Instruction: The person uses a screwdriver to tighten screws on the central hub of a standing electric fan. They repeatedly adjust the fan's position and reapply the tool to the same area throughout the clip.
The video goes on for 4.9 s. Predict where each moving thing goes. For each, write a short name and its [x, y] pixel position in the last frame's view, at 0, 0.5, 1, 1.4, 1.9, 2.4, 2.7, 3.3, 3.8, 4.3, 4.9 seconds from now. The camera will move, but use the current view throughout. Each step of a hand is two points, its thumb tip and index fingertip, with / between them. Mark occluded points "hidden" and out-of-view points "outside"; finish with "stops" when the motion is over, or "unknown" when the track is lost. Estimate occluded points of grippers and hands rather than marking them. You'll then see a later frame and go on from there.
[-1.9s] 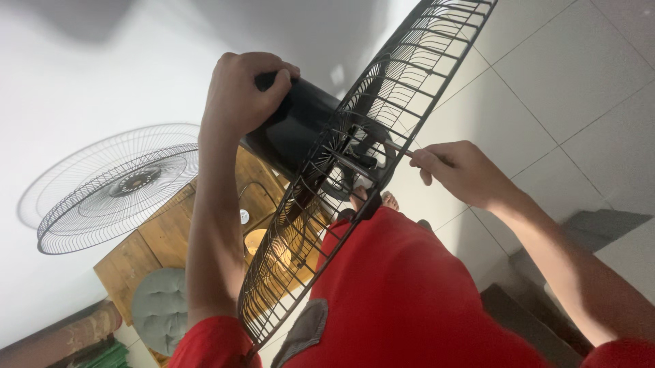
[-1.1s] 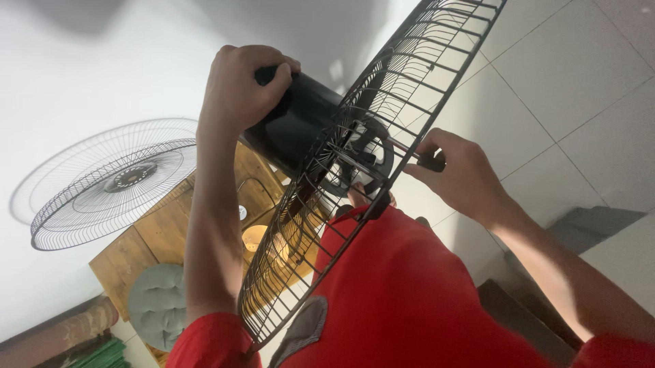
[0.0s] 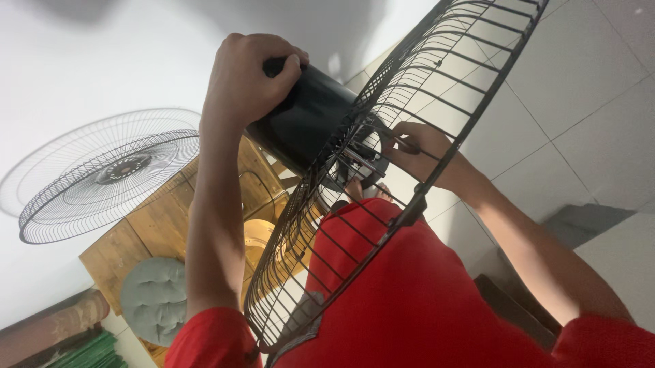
black-handled screwdriver: [397, 141] [401, 137] [407, 139] [404, 139] [415, 140] [398, 229] [330, 272] [265, 245] [270, 243] [263, 242] [276, 257]
black standing fan with rear wire guard: [338, 141] [343, 141] [343, 143] [350, 143] [350, 133] [302, 126] [435, 37] stops
left hand: [293, 55]/[301, 59] [293, 54]/[300, 58] [294, 55]/[301, 59] [302, 51]/[307, 55] [305, 41]/[307, 39] [164, 183]/[167, 183] [203, 306]/[197, 295] [248, 295]/[253, 291] [264, 296]/[265, 292] [261, 291]/[264, 286] [245, 277]/[247, 270]
right hand: [385, 152]/[391, 155] [373, 126]/[367, 132] [382, 134]/[372, 129] [383, 121]/[371, 123] [385, 124]/[383, 125] [375, 228]/[382, 235] [310, 275]/[313, 276] [261, 257]/[262, 254] [269, 245]/[266, 245] [265, 246]/[261, 244] [266, 257]/[265, 255]

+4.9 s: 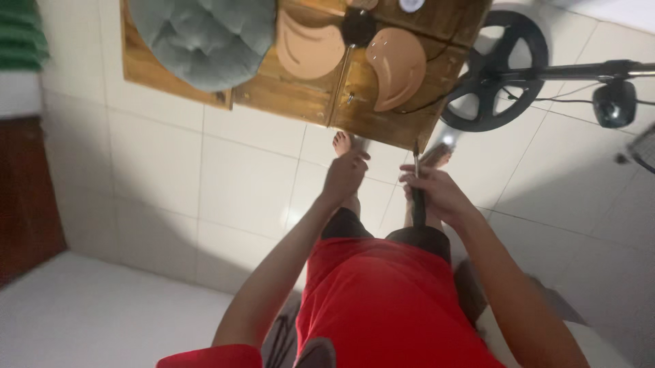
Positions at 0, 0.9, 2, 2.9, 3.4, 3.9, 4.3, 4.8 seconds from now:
black-handled screwdriver: [418, 188] outside outside outside outside outside outside outside
black standing fan with rear wire guard: [616, 72] [616, 72] outside outside outside outside outside outside
left hand: [363, 163]/[368, 158] outside unknown
right hand: [411, 178]/[403, 169] outside outside outside outside outside outside outside

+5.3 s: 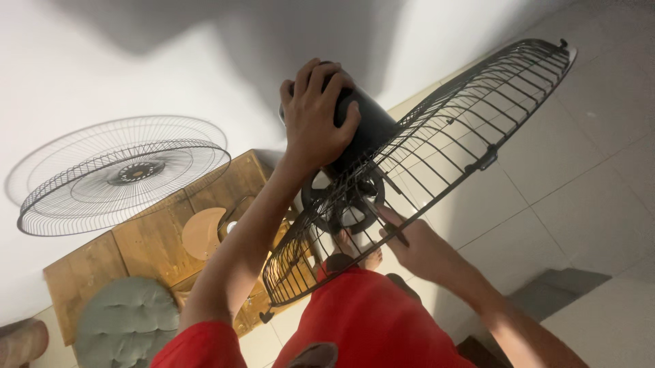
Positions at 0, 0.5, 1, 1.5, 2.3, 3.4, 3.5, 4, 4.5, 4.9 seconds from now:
black-handled screwdriver: [387, 223] [392, 223] [391, 216] [388, 211] [399, 234] [405, 219] [403, 214] [412, 211] [421, 220] [386, 198]
black standing fan with rear wire guard: [368, 153] [376, 146] [376, 145] [376, 144] [380, 151] [385, 145] [389, 145] [422, 124] [415, 132] [389, 137]
left hand: [353, 108]/[347, 89] [359, 96]/[353, 78] [358, 96]/[354, 79] [359, 97]/[357, 80] [363, 100]/[363, 84] [379, 128]/[398, 112] [377, 118]/[401, 103] [458, 218]/[516, 106] [443, 208]/[511, 109] [374, 186]/[447, 103]
right hand: [385, 236]/[374, 207] [404, 215]/[376, 215] [392, 220]/[394, 211] [394, 215]/[387, 234] [403, 226]/[387, 236] [410, 214]/[409, 239] [409, 215]/[410, 243] [405, 215]/[398, 220] [412, 204]/[411, 218] [379, 202]/[388, 213]

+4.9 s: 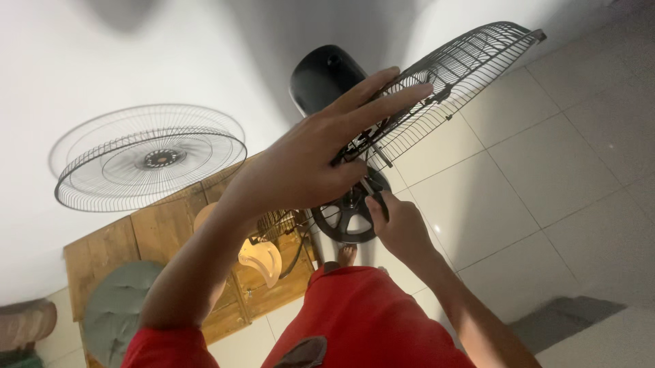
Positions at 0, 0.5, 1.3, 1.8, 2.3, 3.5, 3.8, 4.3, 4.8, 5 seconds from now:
black-handled screwdriver: [375, 196] [370, 199] [373, 199] [369, 196] [370, 197] [382, 210] [378, 216] [379, 207] [372, 215] [374, 208]
black standing fan with rear wire guard: [364, 125] [354, 131] [347, 130] [352, 131] [350, 135] [363, 137] stops
left hand: [349, 174]/[419, 93] [339, 173]/[413, 102] [331, 164]/[397, 92] [335, 167]/[400, 94] [352, 170]/[397, 98] [333, 61]/[321, 56] [336, 62]/[324, 55] [332, 60]/[322, 54] stops
right hand: [367, 199]/[375, 212] [374, 191]/[359, 203] [374, 194]/[361, 191] [376, 184]/[366, 202] [358, 199]/[364, 211] [381, 212]/[378, 218] [383, 209]/[371, 222] [379, 210]/[369, 215] [381, 204]/[369, 227] [369, 209]/[375, 228]

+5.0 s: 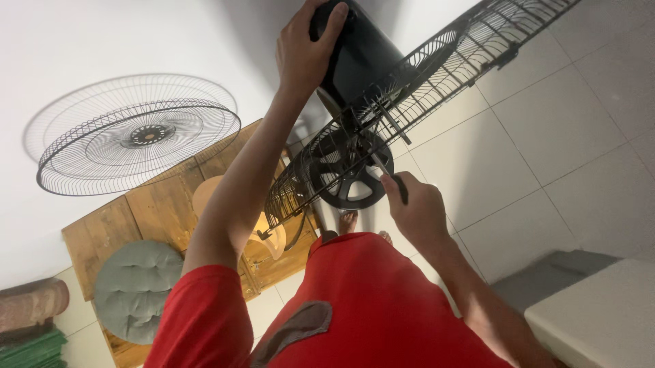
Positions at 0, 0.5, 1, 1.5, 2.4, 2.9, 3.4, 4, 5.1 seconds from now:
black-handled screwdriver: [389, 176] [392, 184] [395, 171] [395, 178] [393, 179] [396, 174] [401, 176] [411, 170] [409, 180]
right hand: [384, 177]/[389, 197] [405, 174]/[389, 185] [388, 180]/[395, 189] [406, 173]/[390, 187] [397, 168]/[391, 189] [386, 181]/[396, 193] [409, 170]/[394, 185] [411, 178]/[410, 184] [412, 172]/[395, 187]

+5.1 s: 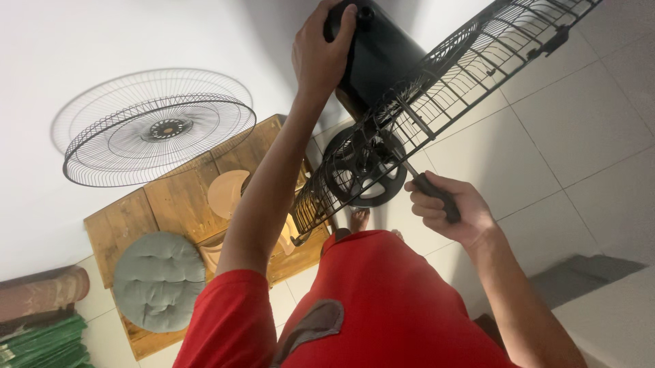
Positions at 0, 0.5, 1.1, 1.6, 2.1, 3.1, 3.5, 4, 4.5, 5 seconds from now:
black-handled screwdriver: [421, 181] [416, 171] [413, 172] [421, 180] [408, 172] [415, 185] [407, 172] [417, 180] [413, 175] [410, 183]
black standing fan with rear wire guard: [397, 94] [392, 92] [395, 91] [391, 91] [389, 91] [387, 91] [384, 86] [385, 91] [383, 90] [381, 87]
left hand: [351, 11]/[341, 5] [348, 9]/[338, 3] [349, 9]/[339, 3] [346, 9]/[338, 5] [343, 8]/[335, 1] [342, 10]/[333, 5] [341, 6]/[327, 18] [340, 10]/[328, 18] stops
right hand: [424, 172]/[406, 187] [409, 182]/[416, 170] [409, 177]/[404, 180] [424, 177]/[397, 173] [404, 184]/[406, 164] [417, 174]/[397, 172] [402, 183]/[400, 172] [426, 171]/[401, 157] [407, 185]/[417, 145] [414, 172]/[407, 194]

